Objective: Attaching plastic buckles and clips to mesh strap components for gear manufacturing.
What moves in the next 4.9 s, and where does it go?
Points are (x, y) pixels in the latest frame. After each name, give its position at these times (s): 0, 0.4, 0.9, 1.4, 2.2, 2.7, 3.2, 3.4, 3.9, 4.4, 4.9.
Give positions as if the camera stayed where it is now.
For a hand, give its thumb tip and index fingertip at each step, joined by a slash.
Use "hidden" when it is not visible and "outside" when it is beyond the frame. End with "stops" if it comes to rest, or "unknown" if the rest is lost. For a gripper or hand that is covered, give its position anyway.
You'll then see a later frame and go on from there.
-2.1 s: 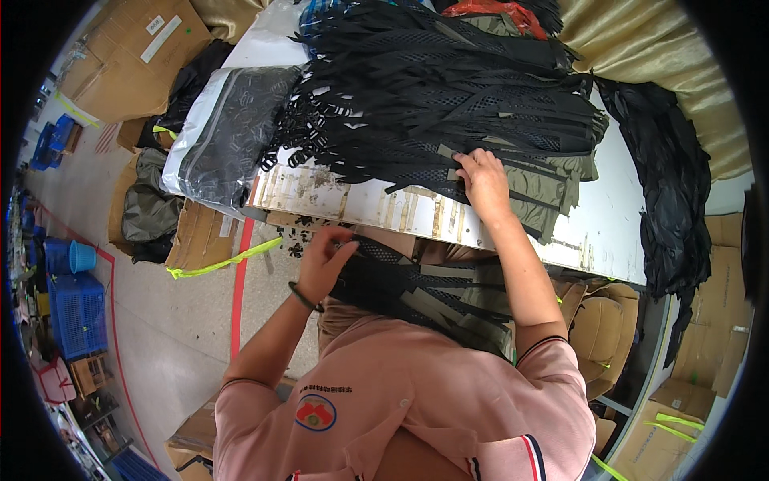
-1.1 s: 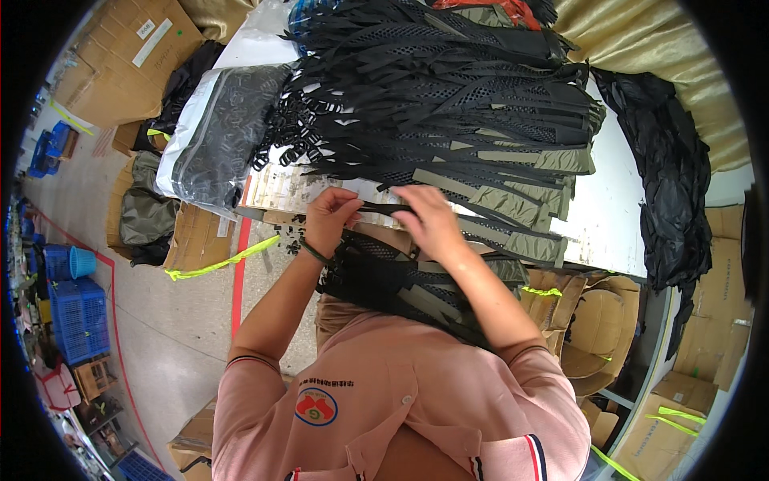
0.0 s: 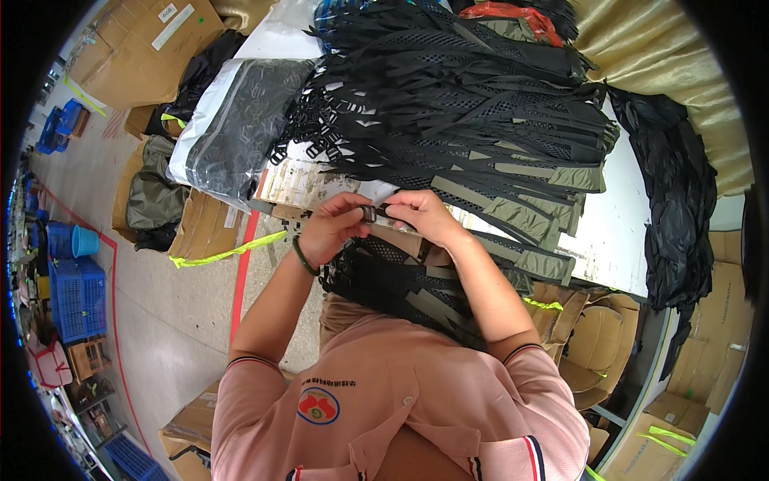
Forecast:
black and olive mesh strap: (487, 244) (492, 254) (484, 260) (477, 261) (479, 263) (480, 264) (480, 267) (482, 268) (480, 269) (437, 273) hidden
black and olive mesh strap: (464, 197) (464, 197) (464, 197) (464, 197) (464, 197) (464, 197) (464, 197) (464, 197) (464, 197) (464, 197) (448, 221)
black plastic buckle: (370, 214) (379, 222) (379, 224) (382, 226) (385, 233) (392, 230) (398, 230) (403, 231) (404, 240) hidden hidden
left hand: (360, 213)/(366, 203) (372, 215)/(384, 207) (376, 216)/(379, 206) (377, 219)/(381, 209) (381, 223)/(382, 210) (382, 218)/(388, 215) (397, 223)/(394, 225) (397, 225)/(393, 226) (405, 253)/(403, 235) (383, 273)/(379, 258) (369, 195)/(381, 181)
right hand: (389, 210)/(385, 210) (390, 226)/(385, 229) (389, 232)/(388, 231) (392, 231)/(391, 229) (394, 240)/(391, 236) (402, 234)/(399, 224) (405, 241)/(408, 233) (404, 242)/(415, 233) (415, 227)/(414, 224) (421, 213)/(424, 208) (437, 208)/(439, 199)

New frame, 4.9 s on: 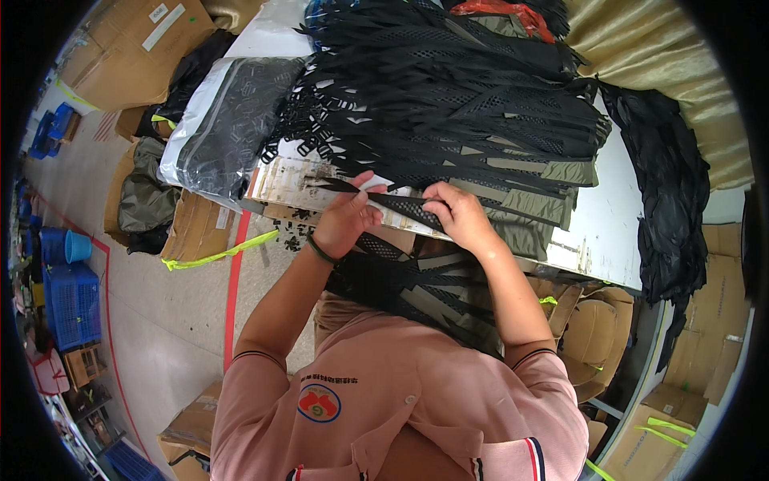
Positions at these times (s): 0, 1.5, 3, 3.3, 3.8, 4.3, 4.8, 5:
black and olive mesh strap: (442, 216) (454, 252) (462, 260) (465, 262) (468, 264) (468, 264) (450, 268) (419, 264)
black plastic buckle: hidden (304, 146) (372, 227) (375, 230) (383, 228) (394, 223) (391, 240) hidden
left hand: (363, 191)/(375, 176) (315, 151)/(302, 142) (369, 217)/(374, 223) (367, 220)/(377, 223) (383, 214)/(380, 220) (392, 229)/(386, 224) (392, 255)/(389, 242) (357, 252)/(350, 236)
right hand: (431, 204)/(434, 194) (359, 216)/(354, 209) (383, 233)/(384, 227) (384, 234)/(389, 235) (389, 236)/(388, 225) (393, 231)/(405, 225) (410, 220)/(407, 224) (420, 273)/(419, 256)

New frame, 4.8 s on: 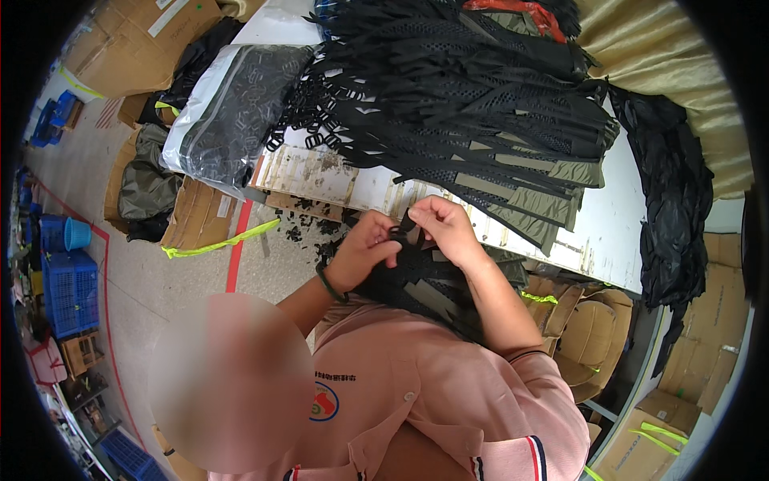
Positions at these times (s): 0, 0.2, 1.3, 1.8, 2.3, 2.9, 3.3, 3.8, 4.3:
black and olive mesh strap: (454, 263) (422, 258) hidden hidden hidden hidden hidden hidden hidden
black and olive mesh strap: (473, 195) (473, 195) (473, 195) (470, 195) (481, 218) (485, 228) (488, 233) (491, 241) (489, 244)
black plastic buckle: hidden hidden hidden hidden hidden (315, 142) (344, 173) (390, 211) (394, 211)
left hand: (396, 249)/(393, 235) (360, 244)/(353, 228) (389, 272)/(388, 243) (380, 182)/(388, 163) (381, 210)/(382, 213) (319, 153)/(316, 135) (340, 164)/(339, 165) (382, 199)/(386, 203) (389, 199)/(391, 207)
right hand: (415, 213)/(412, 218) (423, 268)/(422, 250) (459, 256)/(460, 242) (447, 186)/(454, 184) (410, 212)/(408, 194) (390, 204)/(384, 198) (400, 202)/(396, 195) (401, 220)/(396, 219) (403, 221)/(401, 213)

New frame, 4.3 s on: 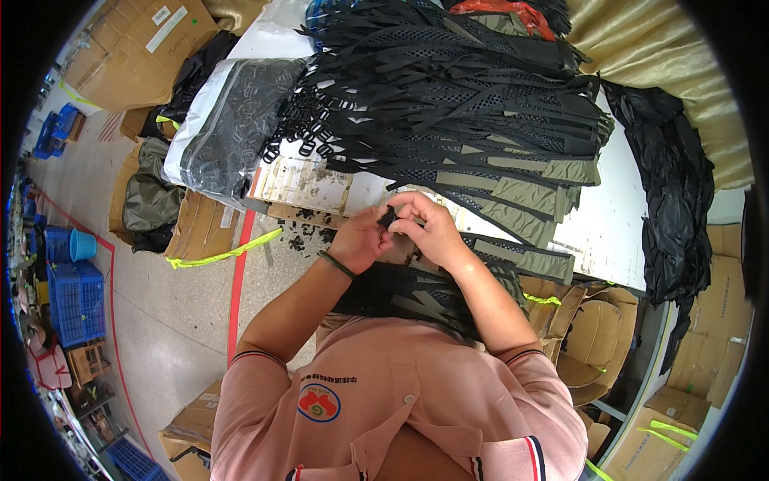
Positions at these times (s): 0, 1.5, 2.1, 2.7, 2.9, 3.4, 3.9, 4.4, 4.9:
black and olive mesh strap: (484, 248) (442, 264) (440, 269) hidden hidden hidden hidden hidden hidden
black and olive mesh strap: (471, 201) (471, 201) (471, 201) (453, 195) (455, 204) (475, 220) (483, 229) (484, 251) (481, 257)
black plastic buckle: (387, 218) (375, 241) hidden hidden hidden hidden hidden hidden hidden
black plastic buckle: hidden hidden hidden hidden hidden hidden (317, 155) (378, 208) (386, 205)
left hand: (382, 206)/(384, 214) (379, 253)/(377, 240) (382, 262)/(387, 253) (364, 194)/(372, 169) (367, 199)/(361, 192) (348, 187)/(342, 182) (327, 160)/(324, 150) (376, 207)/(377, 197) (378, 216)/(380, 201)
right hand: (396, 228)/(394, 220) (397, 221)/(398, 226) (387, 242)/(381, 244) (440, 196)/(441, 185) (452, 206)/(455, 194) (384, 211)/(379, 200) (386, 201)/(383, 199) (388, 212)/(384, 217) (392, 214)/(388, 215)

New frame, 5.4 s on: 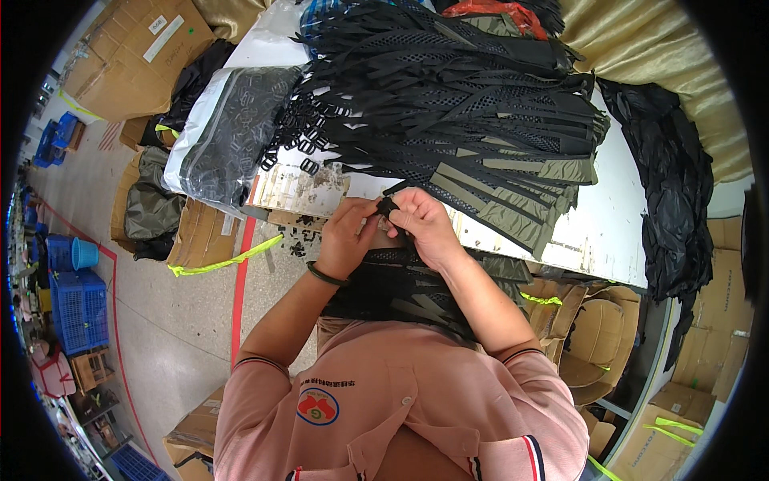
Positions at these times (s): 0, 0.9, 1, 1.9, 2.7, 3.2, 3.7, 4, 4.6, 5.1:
black and olive mesh strap: (476, 262) (472, 263) (472, 264) (442, 269) hidden hidden hidden hidden hidden hidden
black and olive mesh strap: (459, 192) (459, 192) (459, 192) (459, 192) (460, 219) (476, 225) (483, 234) (486, 243) stops
black plastic buckle: (386, 207) (392, 226) (394, 226) (388, 248) hidden hidden hidden hidden hidden hidden
black plastic buckle: (309, 166) (309, 166) (309, 166) (309, 166) (309, 166) (309, 166) (347, 184) (378, 210) (388, 217) (388, 220)
left hand: (374, 219)/(377, 206) (386, 218)/(383, 219) (390, 222)/(385, 222) (389, 263)/(387, 246) (366, 212)/(368, 206) (346, 193)/(343, 187) (344, 178)/(347, 176) (367, 203)/(372, 205) (377, 207)/(388, 210) (382, 207)/(386, 213)
right hand: (393, 212)/(391, 210) (393, 238)/(401, 226) (393, 237)/(403, 225) (402, 224)/(400, 227) (434, 215)/(434, 208) (378, 216)/(375, 206) (388, 209)/(386, 210) (395, 211)/(389, 213) (397, 224)/(391, 222) (401, 227)/(400, 222)

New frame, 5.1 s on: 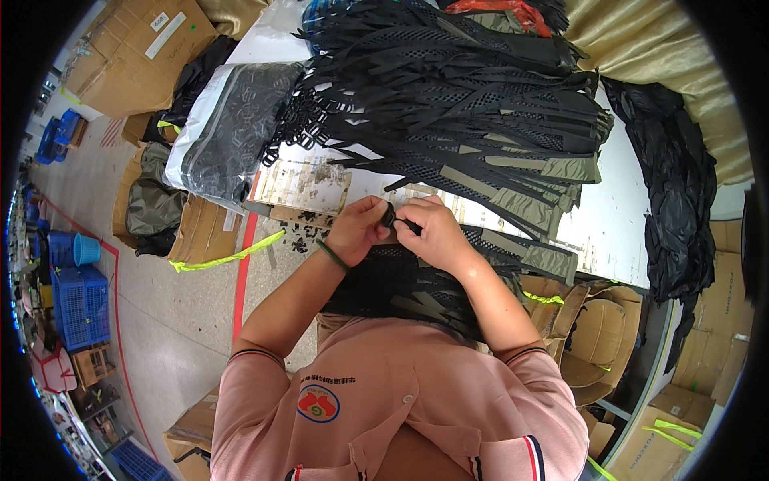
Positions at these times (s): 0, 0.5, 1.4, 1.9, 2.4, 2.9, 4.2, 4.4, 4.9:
black and olive mesh strap: (487, 242) (482, 247) (475, 254) (454, 262) (420, 259) hidden hidden hidden hidden
black plastic buckle: (388, 216) (390, 221) (408, 219) (404, 243) hidden hidden hidden hidden hidden
heap of black plastic buckles: (305, 123) (305, 123) (305, 123) (305, 123) (305, 123) (304, 121) (307, 139) (308, 139) (305, 126)
left hand: (382, 203)/(387, 209) (382, 205)/(387, 211) (406, 234)/(404, 223) (402, 249)/(404, 238) (355, 279)/(362, 264) (334, 124)/(333, 104) (314, 111)/(311, 104) (325, 117)/(331, 99) (376, 157)/(381, 141)
right hand: (402, 223)/(401, 219) (399, 224)/(396, 220) (407, 228)/(420, 219) (409, 226)/(406, 233) (406, 222)/(409, 215) (432, 195)/(429, 177) (438, 190)/(438, 178) (439, 191)/(440, 178) (464, 211)/(460, 197)

